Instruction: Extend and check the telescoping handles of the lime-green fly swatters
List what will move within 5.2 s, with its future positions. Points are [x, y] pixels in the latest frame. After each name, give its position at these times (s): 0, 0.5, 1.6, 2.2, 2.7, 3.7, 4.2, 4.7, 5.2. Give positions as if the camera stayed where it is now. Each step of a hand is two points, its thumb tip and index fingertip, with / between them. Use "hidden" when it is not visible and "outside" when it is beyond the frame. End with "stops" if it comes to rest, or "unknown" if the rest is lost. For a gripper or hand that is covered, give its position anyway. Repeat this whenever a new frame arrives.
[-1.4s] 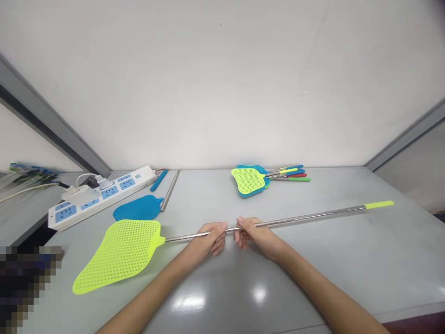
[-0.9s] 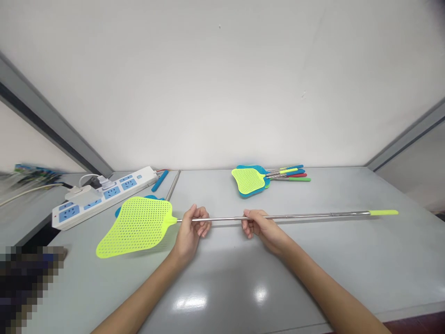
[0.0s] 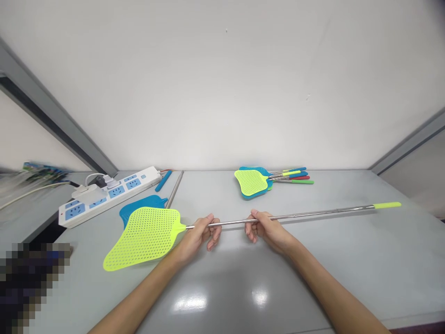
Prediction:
lime-green telescoping fly swatter: [147, 236] [149, 242] [152, 248] [151, 253] [148, 249] [151, 242] [163, 218] stops
left hand: [214, 214]/[216, 241] [219, 218]/[220, 247] [224, 224]/[232, 250] [226, 226]/[239, 254] [225, 230]/[235, 260] [222, 220]/[224, 242] [198, 206]/[215, 224] [199, 204]/[216, 225] [195, 205]/[216, 224]
right hand: [252, 210]/[248, 233] [248, 214]/[242, 239] [244, 219]/[239, 244] [243, 221]/[243, 246] [241, 224]/[242, 251] [241, 219]/[247, 240] [246, 213]/[251, 232] stops

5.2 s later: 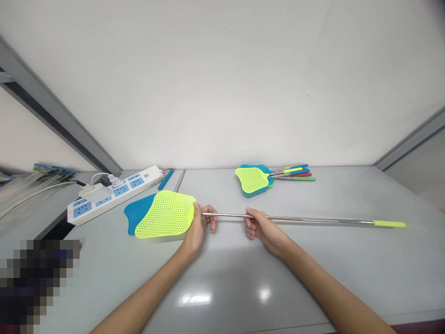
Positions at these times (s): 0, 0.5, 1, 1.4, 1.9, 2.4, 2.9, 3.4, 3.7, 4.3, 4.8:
lime-green telescoping fly swatter: [168, 214] [171, 213] [174, 205] [177, 200] [179, 201] [182, 204] [186, 209] [189, 212] stops
left hand: [196, 202]/[217, 221] [194, 203]/[216, 215] [194, 203]/[216, 210] [193, 200]/[207, 205] [199, 201]/[204, 216] [206, 205]/[211, 220] [213, 210]/[219, 224] [216, 212]/[222, 226] stops
right hand: [249, 209]/[252, 226] [248, 208]/[251, 224] [250, 206]/[251, 222] [251, 205]/[251, 220] [252, 205]/[244, 228] [251, 206]/[241, 231] [250, 208]/[240, 233] [249, 208]/[239, 233] [249, 208]/[239, 234] [248, 208]/[236, 233] [249, 207]/[234, 230]

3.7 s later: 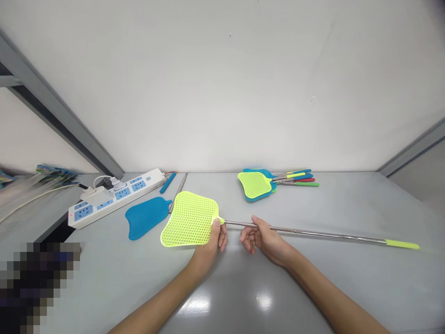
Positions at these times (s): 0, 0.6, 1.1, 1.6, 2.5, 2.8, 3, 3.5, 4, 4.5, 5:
lime-green telescoping fly swatter: [192, 220] [192, 221] [191, 218] [191, 215] [198, 208] [198, 208] [197, 207] [196, 208] [196, 207] [205, 214] [208, 216]
left hand: [220, 218]/[226, 233] [221, 219]/[226, 235] [220, 218]/[224, 232] [217, 215]/[223, 233] [200, 210]/[203, 218] [200, 210]/[204, 217] [199, 211]/[203, 217] [199, 210]/[202, 216] [201, 209]/[202, 217] [218, 217]/[221, 235] [218, 219]/[226, 239]
right hand: [252, 215]/[242, 241] [252, 214]/[239, 240] [253, 213]/[237, 237] [253, 214]/[239, 237] [254, 210]/[249, 226] [256, 208]/[252, 224] [260, 205]/[255, 221] [257, 208]/[253, 221] [257, 209]/[251, 222] [258, 209]/[262, 229] [259, 209]/[260, 230]

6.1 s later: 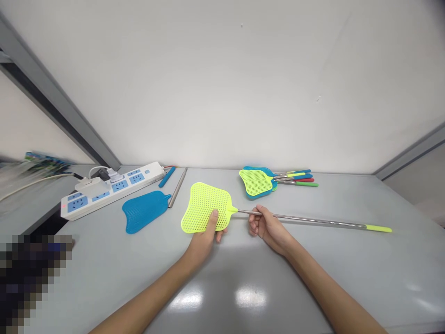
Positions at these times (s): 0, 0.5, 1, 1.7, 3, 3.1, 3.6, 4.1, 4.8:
left hand: [218, 211]/[225, 233] [217, 211]/[223, 230] [216, 209]/[221, 225] [216, 209]/[221, 226] [216, 210]/[216, 228] [216, 209]/[217, 227] [215, 211]/[216, 228] [215, 211]/[214, 229] [215, 210]/[217, 225]

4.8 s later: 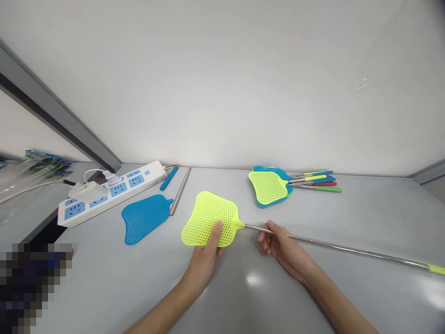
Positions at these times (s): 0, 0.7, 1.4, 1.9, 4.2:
lime-green telescoping fly swatter: [212, 219] [211, 218] [208, 220] [204, 224] [199, 233]
left hand: [222, 225]/[224, 241] [220, 224]/[225, 237] [220, 230]/[223, 234] [223, 232]/[240, 220] [238, 238]/[242, 224]
right hand: [271, 219]/[261, 241] [270, 218]/[260, 241] [269, 221]/[259, 246] [265, 225]/[256, 251] [262, 226]/[254, 252]

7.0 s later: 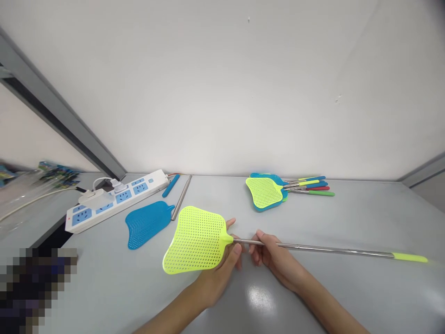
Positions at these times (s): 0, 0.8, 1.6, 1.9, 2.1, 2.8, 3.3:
lime-green telescoping fly swatter: [197, 239] [191, 242] [197, 246] [195, 242] [193, 240] [172, 238] [176, 229]
left hand: [239, 248]/[244, 252] [225, 236]/[227, 260] [237, 240]/[231, 264] [233, 239]/[236, 264] [229, 238]/[238, 262] [209, 226]/[215, 240] [223, 235]/[225, 253]
right hand: [258, 232]/[252, 255] [254, 236]/[254, 267] [260, 234]/[259, 271] [257, 234]/[255, 271] [254, 236]/[252, 269] [274, 217]/[279, 239] [275, 216]/[279, 238]

